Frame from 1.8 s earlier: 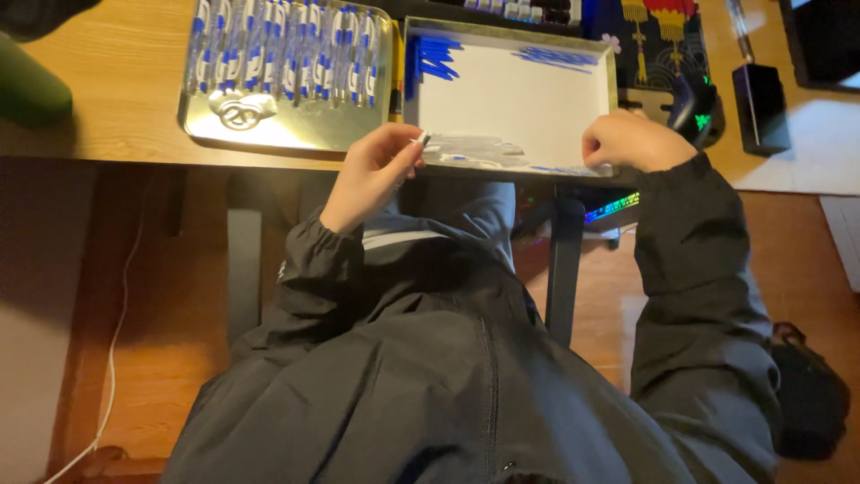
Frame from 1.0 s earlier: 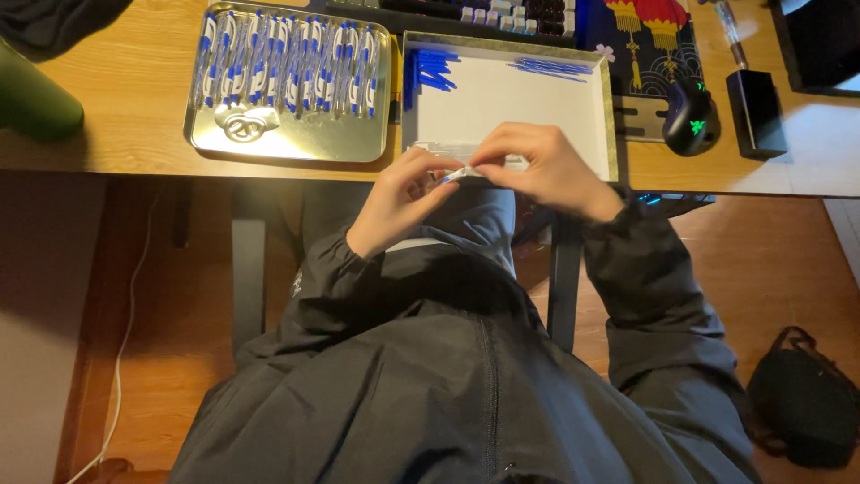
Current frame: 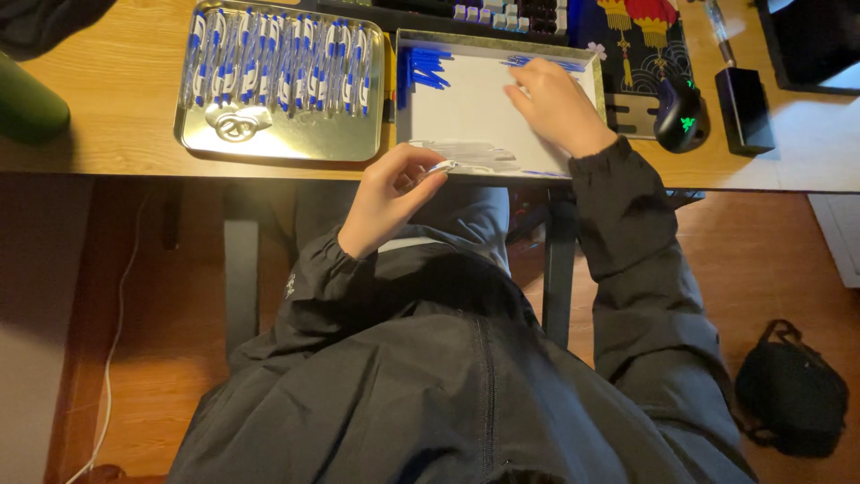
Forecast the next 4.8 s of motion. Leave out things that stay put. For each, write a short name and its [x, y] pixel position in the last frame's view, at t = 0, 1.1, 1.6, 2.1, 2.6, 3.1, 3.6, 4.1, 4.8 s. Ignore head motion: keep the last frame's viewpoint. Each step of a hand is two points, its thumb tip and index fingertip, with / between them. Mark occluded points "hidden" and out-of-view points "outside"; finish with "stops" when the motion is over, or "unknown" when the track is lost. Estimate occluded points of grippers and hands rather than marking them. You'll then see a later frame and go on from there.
thin blue ink refill: hidden [527, 109] [471, 140] [463, 163] [453, 159] hidden hidden hidden hidden
blue pen plunger: hidden hidden hidden hidden hidden hidden hidden [422, 82] [468, 86]
left hand: [441, 176]/[442, 165] [435, 173]/[447, 152] [435, 166]/[434, 159] [443, 175]/[444, 161] [438, 172]/[439, 167] [444, 184]/[443, 180] [442, 186]/[442, 180] [443, 186]/[443, 184] [437, 178]/[437, 174]
right hand: [508, 88]/[513, 75] [542, 109]/[542, 114] [482, 141]/[481, 142] [473, 161]/[461, 161] [457, 117]/[453, 114] [431, 101]/[434, 90] [446, 82]/[441, 83] [434, 85]/[433, 88] [463, 100]/[466, 96]

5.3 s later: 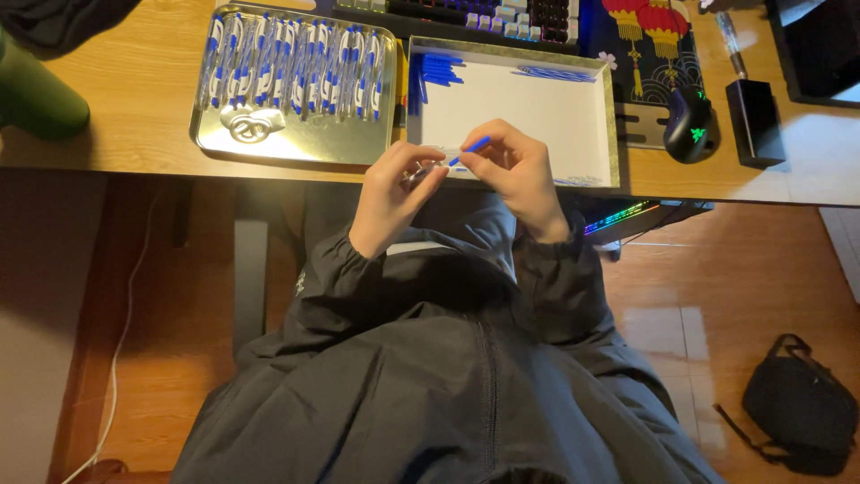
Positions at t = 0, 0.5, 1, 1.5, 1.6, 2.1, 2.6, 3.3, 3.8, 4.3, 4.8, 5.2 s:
clear pen barrel with white grip: [419, 172] [414, 177] [412, 175] [418, 174] [421, 173] [428, 170] [432, 172] [438, 172] [434, 177] [438, 178] [296, 114] [235, 90]
blue pen plunger: [470, 151] [459, 156] [455, 158] [448, 166] [448, 169] hidden hidden hidden hidden hidden hidden hidden
left hand: [447, 171]/[446, 158] [446, 173]/[445, 161] [442, 169]/[441, 159] [445, 176]/[443, 157] [447, 179]/[440, 150] [452, 185]/[441, 150] [446, 176]/[447, 169] [444, 178]/[444, 173] [455, 183]/[455, 177] [458, 184]/[457, 176] [323, 130]/[321, 93] [270, 94]/[269, 74]
right hand: [457, 157]/[463, 145] [448, 162]/[455, 150] [462, 157]/[459, 144] [451, 168]/[448, 158] [450, 170]/[447, 159] [452, 163]/[446, 155] [442, 194]/[463, 105] [463, 192]/[493, 100] [431, 224]/[464, 119] [447, 211]/[479, 114] [531, 151]/[567, 92] [537, 142]/[557, 96]

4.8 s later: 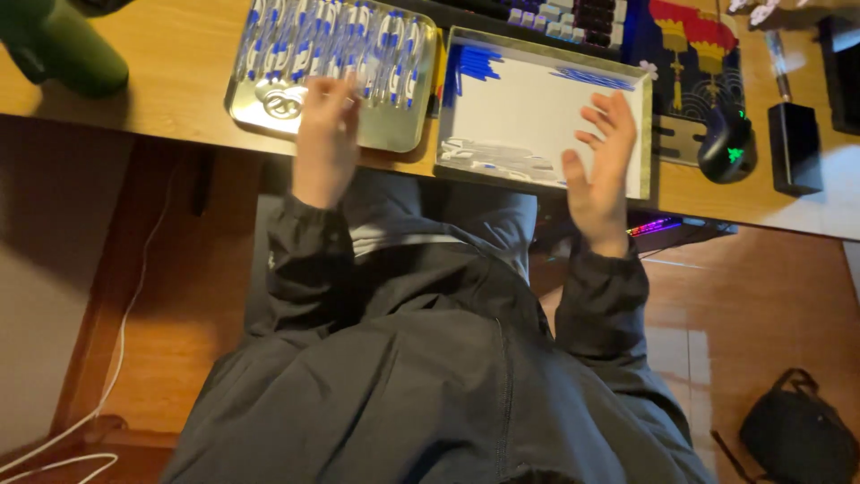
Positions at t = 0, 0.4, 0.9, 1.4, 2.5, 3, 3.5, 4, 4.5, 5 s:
clear pen barrel with white grip: [336, 91] [275, 61] stops
left hand: [357, 110]/[359, 73] [306, 68]/[307, 48] [373, 104]/[370, 92] [379, 110]/[388, 104] [382, 121]/[386, 112] [370, 116]/[369, 106] [360, 115]/[362, 108] [362, 112]/[364, 111] [356, 98]/[357, 86] [355, 75]/[349, 86]
right hand: [572, 152]/[615, 95] [578, 144]/[604, 99] [573, 144]/[568, 124] [549, 160]/[546, 141] [556, 158]/[550, 142] [553, 158]/[549, 143] [551, 159]/[545, 145] [554, 152]/[550, 136] stops

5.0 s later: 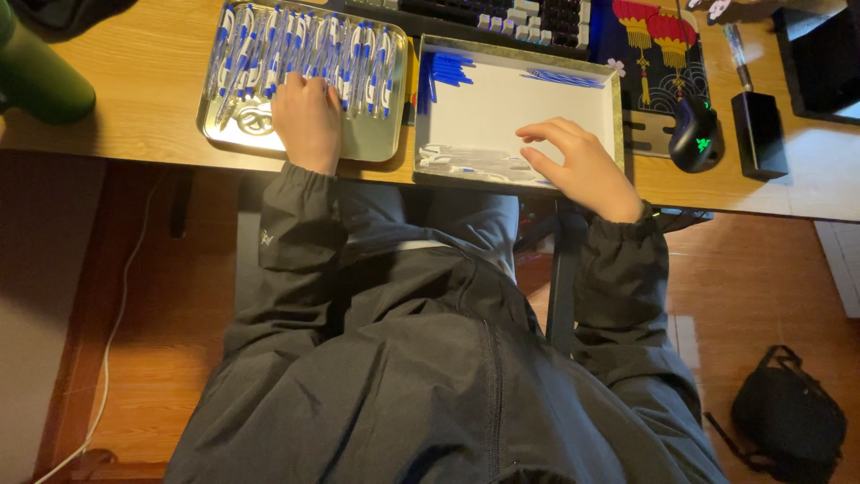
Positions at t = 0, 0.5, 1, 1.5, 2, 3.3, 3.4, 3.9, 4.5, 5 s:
blue and white retractable pen: hidden [321, 66] [483, 130] [466, 167] [437, 151] [366, 122] [364, 125] [359, 125] [384, 139] [388, 142]
left hand: [329, 87]/[323, 98] [323, 86]/[321, 77] [421, 148]/[424, 138] [457, 178]/[465, 164] [437, 162]/[445, 151] [378, 121]/[368, 122] [371, 122]/[373, 123] [362, 119]/[365, 111] [383, 128]/[386, 125] [390, 132]/[393, 129]
right hand: [526, 152]/[519, 139] [522, 151]/[516, 141] [514, 133]/[511, 104] [489, 166]/[483, 155] [485, 171]/[477, 139] [524, 116]/[514, 111] [527, 113]/[520, 102] [581, 76]/[578, 80] [586, 180]/[590, 184] [574, 175]/[578, 180]

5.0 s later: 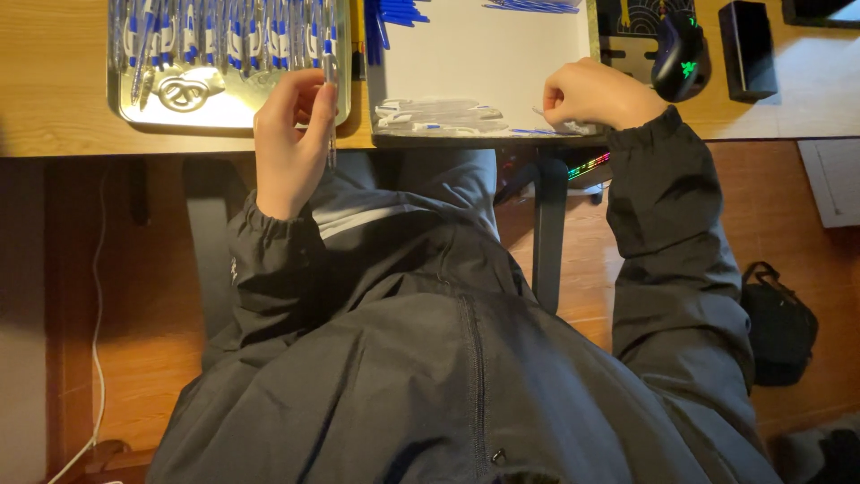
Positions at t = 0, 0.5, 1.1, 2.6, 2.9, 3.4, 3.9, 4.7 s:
blue and white retractable pen: [331, 101] [331, 100] [328, 103] [332, 98] [335, 98] [381, 125] [408, 136] [409, 141]
small metal spring: [540, 112] [548, 92] [545, 100] [539, 105] [549, 79] [516, 59] [453, 118] [444, 113]
left hand: [330, 88]/[334, 84] [331, 90]/[335, 87] [329, 93]/[333, 90] [334, 95]/[336, 90] [336, 99]/[337, 91] [389, 134]/[380, 111] [412, 139]/[417, 131] [410, 138]/[420, 129]
right hand: [552, 116]/[557, 121] [560, 98]/[556, 102] [651, 34]/[681, 12] [539, 114]/[549, 109] [556, 95]/[551, 78] [518, 71]/[514, 62] [454, 124]/[448, 122] [447, 119]/[437, 115]

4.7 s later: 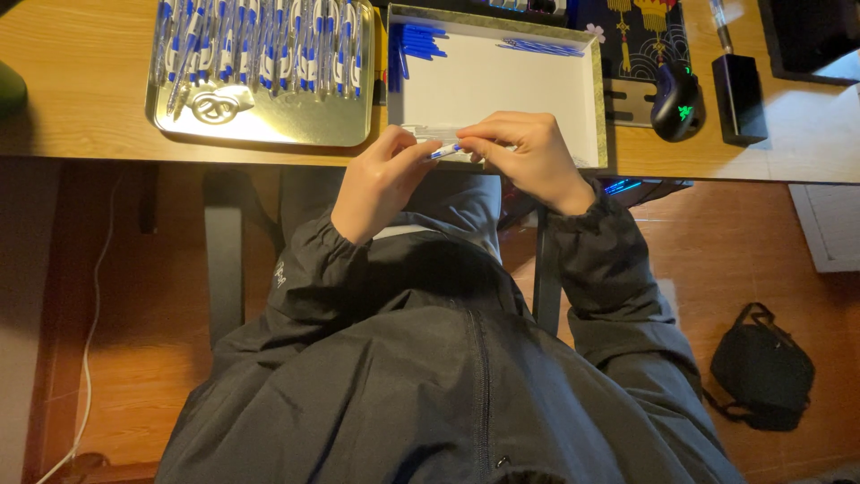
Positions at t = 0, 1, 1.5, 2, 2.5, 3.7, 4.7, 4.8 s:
blue and white retractable pen: [427, 157] [423, 155] [384, 123] [320, 32] hidden hidden hidden hidden
small metal spring: [458, 134] [475, 122] [518, 110] [502, 140] hidden hidden hidden hidden
clear pen barrel with white grip: hidden hidden hidden hidden [436, 114] [424, 145] [435, 160] [436, 160]
left hand: [427, 156]/[438, 148] [427, 158]/[434, 139] [388, 133]/[390, 114] [315, 23]/outside [434, 109]/[423, 114] [441, 157]/[454, 143] [444, 164]/[451, 155] [445, 165]/[451, 154]
right hand: [464, 139]/[455, 135] [483, 123]/[478, 124] [523, 111]/[520, 115] [511, 138]/[515, 150] [542, 118]/[542, 123] [466, 137]/[449, 110] [466, 160]/[463, 154] [467, 160]/[465, 153]

